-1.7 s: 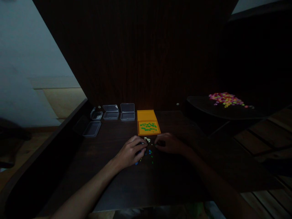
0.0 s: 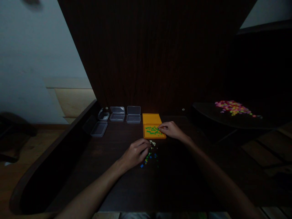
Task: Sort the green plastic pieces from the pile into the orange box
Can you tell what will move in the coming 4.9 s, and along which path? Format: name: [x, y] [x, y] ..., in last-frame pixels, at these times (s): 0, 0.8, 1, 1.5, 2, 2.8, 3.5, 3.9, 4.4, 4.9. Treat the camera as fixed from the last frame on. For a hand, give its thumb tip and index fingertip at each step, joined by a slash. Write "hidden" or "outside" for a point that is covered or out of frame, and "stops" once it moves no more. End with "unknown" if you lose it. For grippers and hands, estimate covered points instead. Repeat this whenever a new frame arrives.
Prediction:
small green plastic piece: hidden hidden [149, 143] [147, 141] [148, 141] [161, 128] [162, 127] hidden hidden hidden
left hand: [149, 149]/[153, 149] [148, 148]/[153, 148] [148, 145]/[151, 145] [148, 141]/[143, 135] [149, 142]/[144, 137] [147, 141]/[146, 140] stops
right hand: [160, 129]/[157, 130] [161, 131]/[157, 131] [161, 130]/[157, 131] [149, 144]/[145, 142] [150, 143]/[147, 143] [162, 128]/[160, 128] [165, 127]/[161, 128] [161, 133]/[157, 133] [159, 134]/[160, 131] [158, 135]/[159, 129]

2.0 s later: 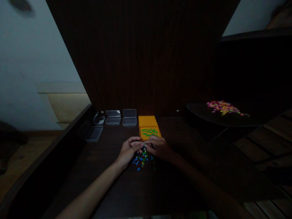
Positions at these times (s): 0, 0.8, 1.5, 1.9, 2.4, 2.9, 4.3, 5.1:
small green plastic piece: [144, 143] [157, 129] [158, 129] hidden hidden hidden hidden hidden
left hand: [145, 145]/[140, 139] [143, 144]/[142, 142] [142, 144]/[143, 142] [142, 144]/[143, 143] [141, 144]/[142, 142] [142, 145]/[143, 143] [144, 153]/[148, 152] [142, 155]/[145, 153]
right hand: [146, 145]/[143, 145] [158, 130]/[156, 130] [160, 129]/[157, 130] [158, 135]/[153, 135] [155, 136]/[156, 133] [155, 137]/[155, 130] [152, 154]/[149, 155] [150, 156]/[147, 155]

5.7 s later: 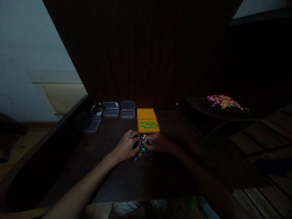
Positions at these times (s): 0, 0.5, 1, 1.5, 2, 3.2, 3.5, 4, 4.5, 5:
small green plastic piece: [145, 143] [156, 124] [156, 121] [155, 121] hidden hidden hidden hidden hidden hidden
small green plastic piece: hidden hidden hidden hidden hidden [140, 143] [139, 143] [139, 143] [145, 133] [154, 121]
left hand: [140, 145]/[142, 145] [140, 145]/[142, 145] [141, 145]/[142, 146] [141, 145]/[142, 145] [141, 145]/[143, 146] [137, 144]/[137, 143] [137, 143]/[137, 144] [138, 143]/[137, 144] [136, 140]/[137, 141] [137, 139]/[137, 141]
right hand: [147, 147]/[145, 146] [156, 123]/[156, 124] [156, 121]/[154, 122] [157, 122]/[154, 121] [159, 124]/[155, 121] [142, 146]/[140, 145] [141, 146]/[140, 145] [140, 145]/[140, 145] [145, 134]/[146, 135] [154, 120]/[154, 121]

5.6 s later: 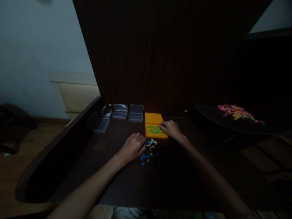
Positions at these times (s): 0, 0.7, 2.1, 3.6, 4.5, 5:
small green plastic piece: hidden hidden [147, 138] [156, 126] stops
left hand: [145, 144]/[145, 145] [145, 144]/[145, 145] [149, 139]/[148, 136] [149, 155]/[149, 157] stops
right hand: [160, 126]/[160, 126] [164, 129]/[160, 128] [149, 140]/[146, 140] [157, 126]/[156, 128] stops

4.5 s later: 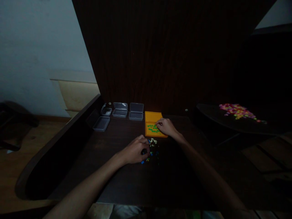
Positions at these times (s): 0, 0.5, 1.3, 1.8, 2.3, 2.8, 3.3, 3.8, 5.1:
small green plastic piece: hidden hidden hidden hidden [145, 155] [145, 155] [146, 155] [147, 156] [153, 128]
left hand: [149, 154]/[149, 156] [148, 154]/[150, 156] [147, 153]/[148, 155] [140, 151]/[144, 152] [138, 149]/[142, 151] [139, 151]/[145, 154] [140, 153]/[145, 154] [140, 151]/[144, 153] [143, 145]/[144, 148]
right hand: [158, 124]/[155, 125] [158, 124]/[154, 125] [155, 130]/[151, 131] [151, 155]/[148, 153] [150, 157]/[146, 156] [150, 158]/[145, 157] [150, 158]/[147, 159] [150, 158]/[148, 160] [154, 130]/[154, 129]

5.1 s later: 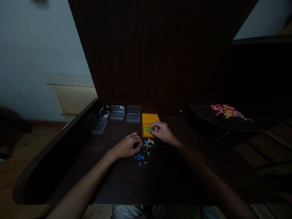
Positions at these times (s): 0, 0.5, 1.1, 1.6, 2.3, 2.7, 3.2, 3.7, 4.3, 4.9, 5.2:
small green plastic piece: [150, 129] [146, 126] [145, 126] [144, 126] [144, 125] [144, 125] hidden hidden hidden hidden hidden
small green plastic piece: hidden hidden hidden hidden hidden hidden hidden [142, 139] [141, 134] stops
left hand: [140, 146]/[142, 149] [142, 147]/[143, 150] [142, 148]/[143, 150] [142, 148]/[143, 150] [142, 147]/[143, 150] [143, 148]/[143, 151] [142, 148]/[143, 151] [141, 143]/[145, 143] [139, 137]/[142, 131] stops
right hand: [151, 131]/[151, 130] [147, 126]/[146, 125] [146, 126]/[144, 126] [145, 126]/[142, 125] [146, 125]/[143, 126] [148, 125]/[142, 125] [149, 127]/[144, 125] [152, 125]/[148, 125] [143, 136]/[141, 136] [142, 135]/[141, 135] [143, 133]/[141, 134]

